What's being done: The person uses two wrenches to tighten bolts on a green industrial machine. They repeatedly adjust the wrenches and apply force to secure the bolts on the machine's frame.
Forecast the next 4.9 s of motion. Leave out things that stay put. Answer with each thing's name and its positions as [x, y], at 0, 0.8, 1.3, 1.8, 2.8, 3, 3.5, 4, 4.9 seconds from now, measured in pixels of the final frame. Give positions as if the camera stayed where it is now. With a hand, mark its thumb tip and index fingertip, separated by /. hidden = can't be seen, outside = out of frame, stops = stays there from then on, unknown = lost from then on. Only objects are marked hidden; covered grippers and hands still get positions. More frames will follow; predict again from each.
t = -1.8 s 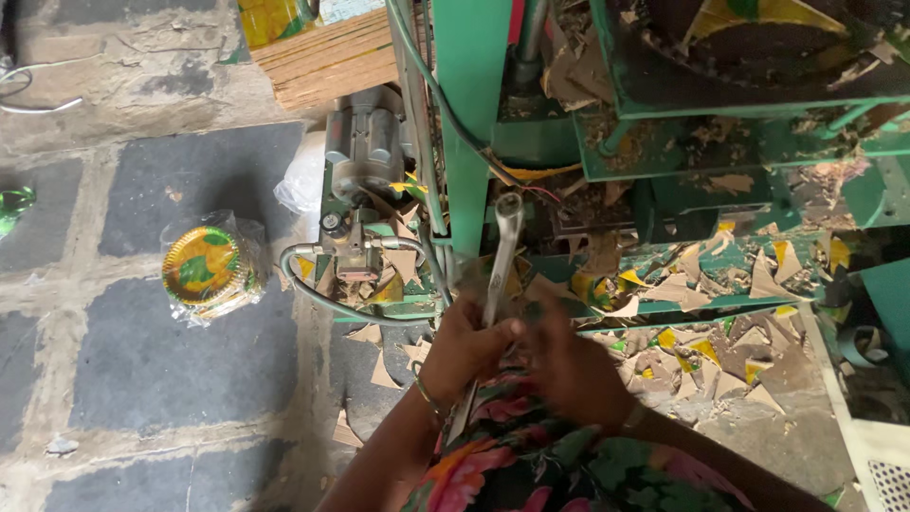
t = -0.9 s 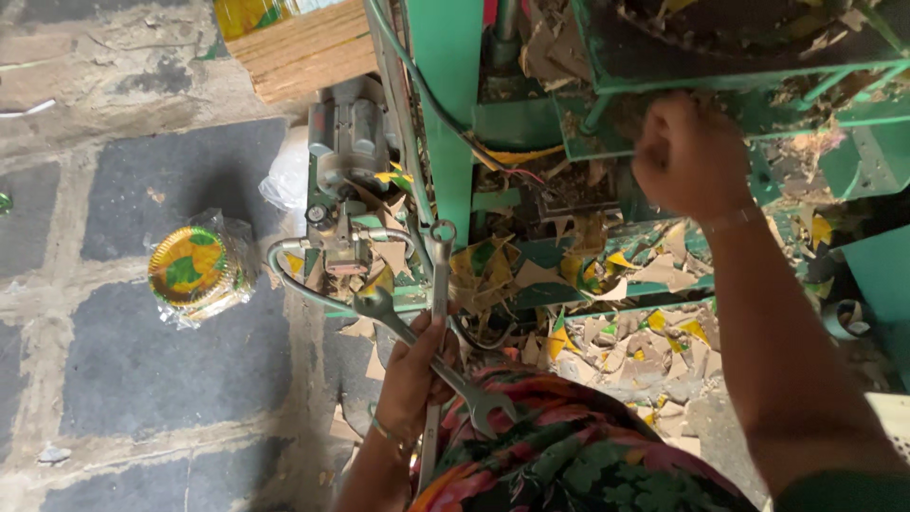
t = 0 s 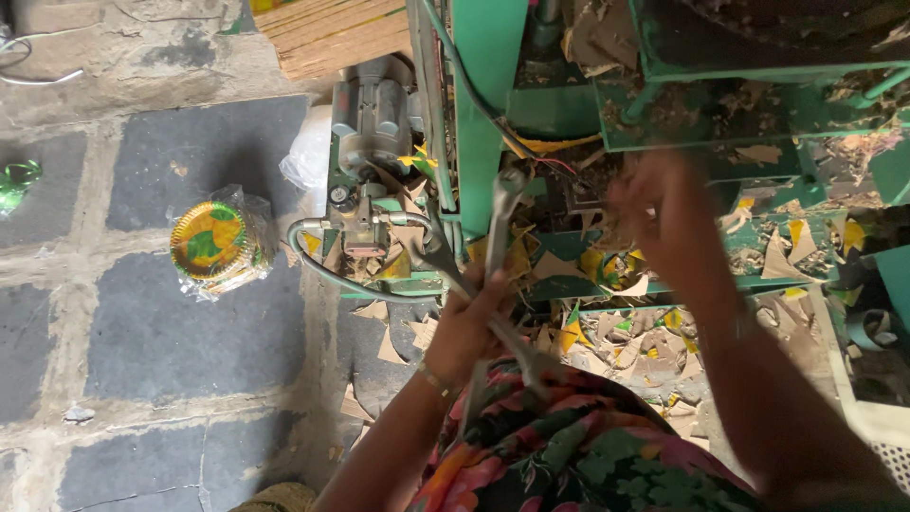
long steel ring wrench: [489, 299] [483, 320] [466, 334] [520, 335] [512, 326] [518, 329] [504, 335] [521, 327] [464, 344]
steel open-ended wrench: [483, 310] [670, 213] [670, 201] [759, 148] [689, 186] [651, 201] [582, 214] [712, 213] [707, 149]
left hand: [499, 275]/[516, 265] [491, 289]/[494, 306] [478, 307]/[476, 325] [533, 320]/[540, 327] [536, 315]/[536, 310] [539, 320]/[541, 319] [521, 323]/[527, 324] [538, 319]/[540, 320] [482, 337]/[487, 322]
right hand: [616, 195]/[633, 179] [673, 255]/[684, 212] [674, 238]/[679, 185] [807, 167]/[779, 144] [692, 218]/[691, 174] [634, 234]/[626, 214] [564, 240]/[557, 235] [720, 253]/[721, 206] [726, 174]/[697, 133]

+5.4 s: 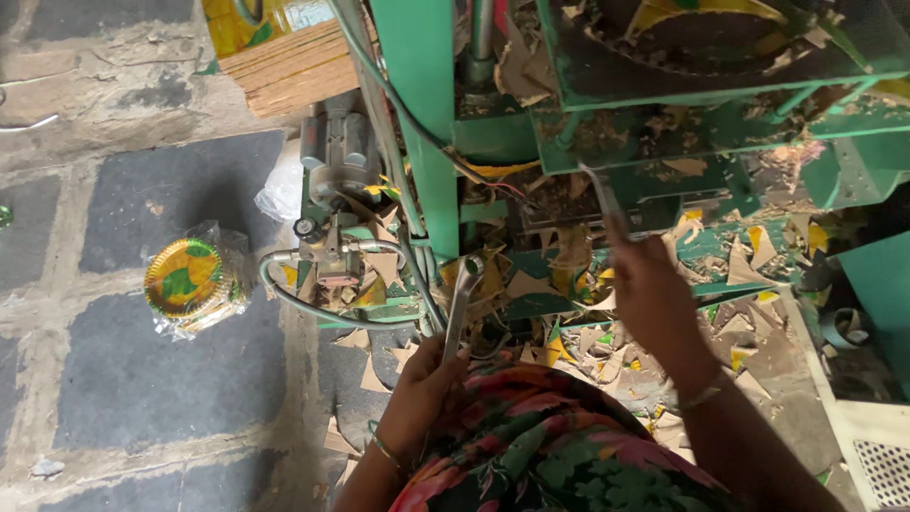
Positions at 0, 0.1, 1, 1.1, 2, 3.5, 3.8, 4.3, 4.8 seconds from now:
long steel ring wrench: [446, 364] [450, 362] [456, 365] [458, 365] [470, 358] [528, 285] [534, 277] [527, 309] [500, 348]
steel open-ended wrench: [616, 228] [598, 227] [635, 164] [637, 162] [576, 236] [689, 197] [666, 190] [576, 231] [499, 348]
left hand: [464, 352]/[471, 343] [466, 355]/[472, 339] [468, 361]/[475, 352] [474, 357]/[481, 349] [485, 352]/[490, 344] [535, 253]/[550, 247] [541, 246]/[552, 242] [544, 291]/[542, 269] [494, 311]/[528, 315]
right hand: [617, 271]/[611, 217] [589, 268]/[594, 216] [662, 187]/[616, 159] [673, 185]/[629, 158] [569, 266]/[585, 210] [698, 219]/[691, 181] [676, 211]/[665, 171] [616, 263]/[602, 255] [557, 152]/[571, 133]

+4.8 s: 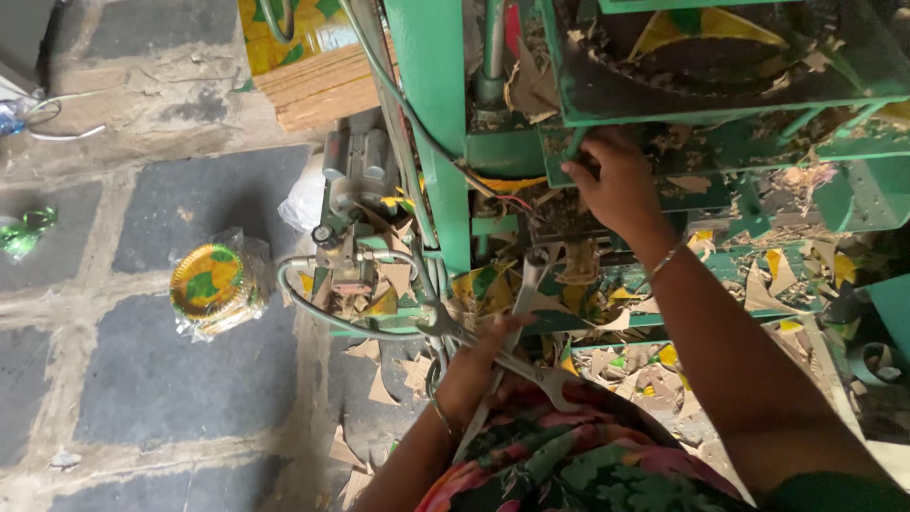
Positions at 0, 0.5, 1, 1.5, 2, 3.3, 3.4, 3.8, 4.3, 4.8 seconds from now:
long steel ring wrench: [502, 356] [493, 371] [480, 375] [499, 370] [511, 365] [527, 361] [531, 364] [524, 366] [522, 372] [531, 377]
steel open-ended wrench: [500, 356] [495, 368] [478, 371] [496, 371] [501, 369] [514, 365] [518, 366] [509, 368] [508, 372] [518, 375]
narrow green paper strip: [845, 68] [845, 68] [845, 68] [845, 68] [811, 55] hidden hidden hidden hidden hidden
left hand: [496, 318]/[531, 325] [490, 330]/[521, 339] [476, 336]/[507, 344] [495, 337]/[524, 348] [506, 337]/[535, 347] [521, 339]/[546, 365] [527, 339]/[551, 366] [520, 342]/[542, 370] [519, 344]/[545, 372] [532, 347]/[552, 377]
right hand: [564, 168]/[578, 150] [601, 105]/[607, 95] [597, 54]/[616, 64] [645, 60]/[645, 56] [884, 28]/[874, 20] [708, 76]/[742, 47] [711, 57]/[755, 13] [736, 41]/[759, 19] [735, 71]/[755, 32] [728, 40]/[738, 34]

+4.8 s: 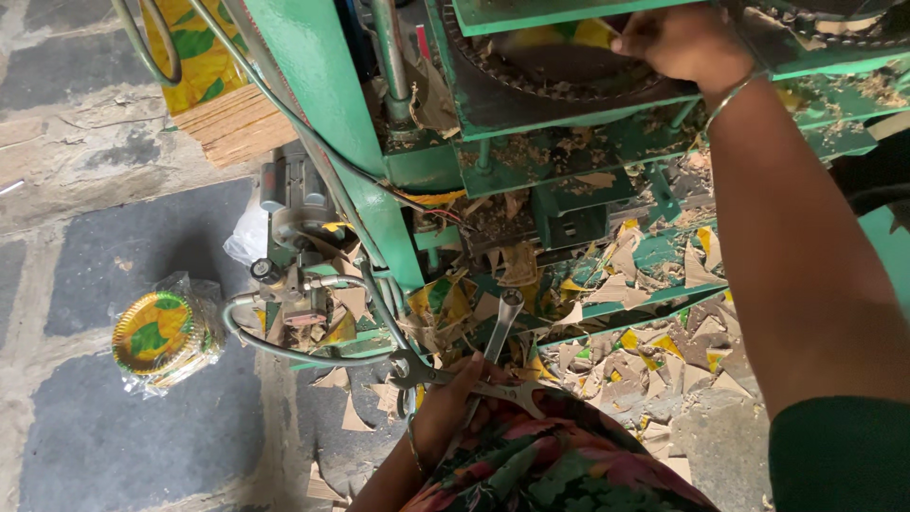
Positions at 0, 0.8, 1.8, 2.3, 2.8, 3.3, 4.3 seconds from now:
long steel ring wrench: [479, 384] [469, 391] [475, 384] [466, 387] [461, 389] [453, 396] [460, 381]
steel open-ended wrench: [466, 384] [459, 386] [462, 381] [454, 384] [447, 389] [440, 399] [441, 385]
yellow-green triangular paper scrap: [572, 34] [580, 46] [545, 78] [561, 65] hidden hidden hidden
left hand: [476, 355]/[499, 382] [465, 357]/[489, 380] [470, 354]/[494, 377] [462, 355]/[486, 376] [454, 360]/[481, 383] [445, 369]/[477, 389] [451, 360]/[476, 380]
right hand: [615, 45]/[625, 38] [644, 37]/[645, 41] [608, 80]/[628, 78] [628, 69]/[629, 74] [533, 150]/[547, 112] [531, 121]/[538, 121] [629, 127]/[614, 119]

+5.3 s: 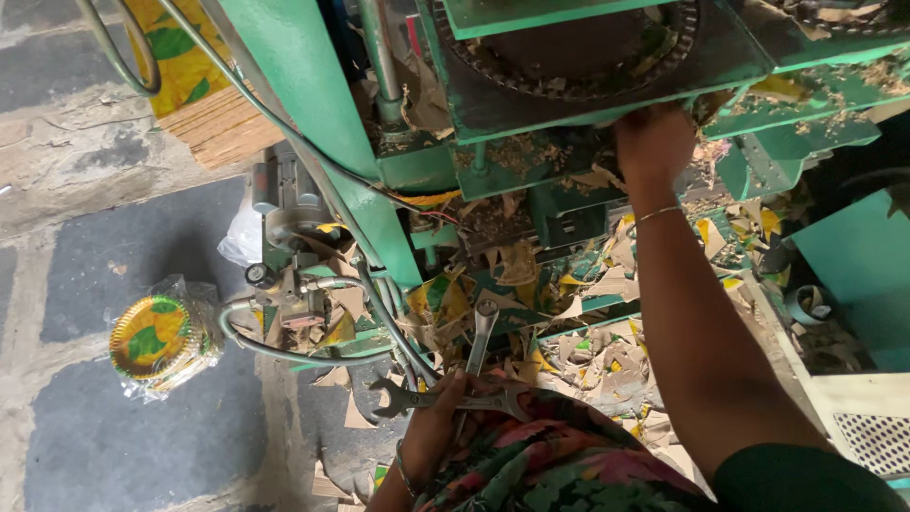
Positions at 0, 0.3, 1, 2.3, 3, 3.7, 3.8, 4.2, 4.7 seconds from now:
long steel ring wrench: [466, 390] [463, 387] [458, 398] [656, 354] [606, 394] [535, 387] [530, 385] [526, 381] [546, 381]
steel open-ended wrench: [449, 401] [449, 397] [442, 405] [762, 243] [646, 176] [657, 162] [661, 165] [663, 159] [671, 159]
left hand: [460, 372]/[488, 392] [457, 369]/[482, 388] [451, 379]/[475, 398] [661, 345]/[665, 327] [609, 385]/[608, 366] [539, 386]/[541, 364] [534, 381]/[540, 363] [530, 379]/[538, 356] [548, 385]/[554, 355]
right hand: [619, 113]/[638, 104] [618, 95]/[641, 105] [619, 104]/[634, 105] [783, 284]/[758, 258] [654, 195]/[631, 171] [657, 191]/[642, 145] [667, 192]/[649, 159] [666, 189]/[653, 135] [680, 184]/[669, 137]

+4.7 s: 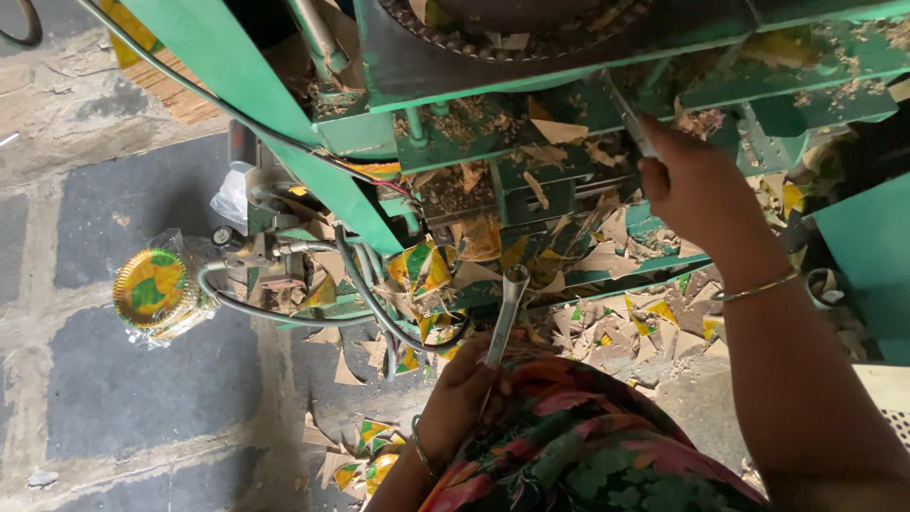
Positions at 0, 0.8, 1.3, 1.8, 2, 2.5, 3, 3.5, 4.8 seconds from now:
long steel ring wrench: [492, 364] [533, 354] [556, 359] [511, 384] [535, 374] [535, 358] [517, 349] [512, 332] [426, 345]
steel open-ended wrench: [637, 132] [616, 138] [596, 140] [616, 129] [622, 126] [638, 132] [603, 139] [593, 250] [418, 369]
left hand: [493, 369]/[504, 338] [541, 352]/[540, 322] [563, 353]/[567, 322] [518, 374]/[520, 340] [540, 370]/[546, 334] [540, 350]/[546, 318] [521, 345]/[530, 317] [522, 320]/[523, 285] [401, 328]/[446, 331]
right hand: [647, 162]/[636, 107] [624, 167]/[611, 142] [590, 150]/[582, 175] [623, 151]/[620, 156] [622, 152]/[627, 151] [645, 138]/[638, 163] [595, 183]/[595, 168] [613, 292]/[594, 292] [596, 56]/[610, 57]

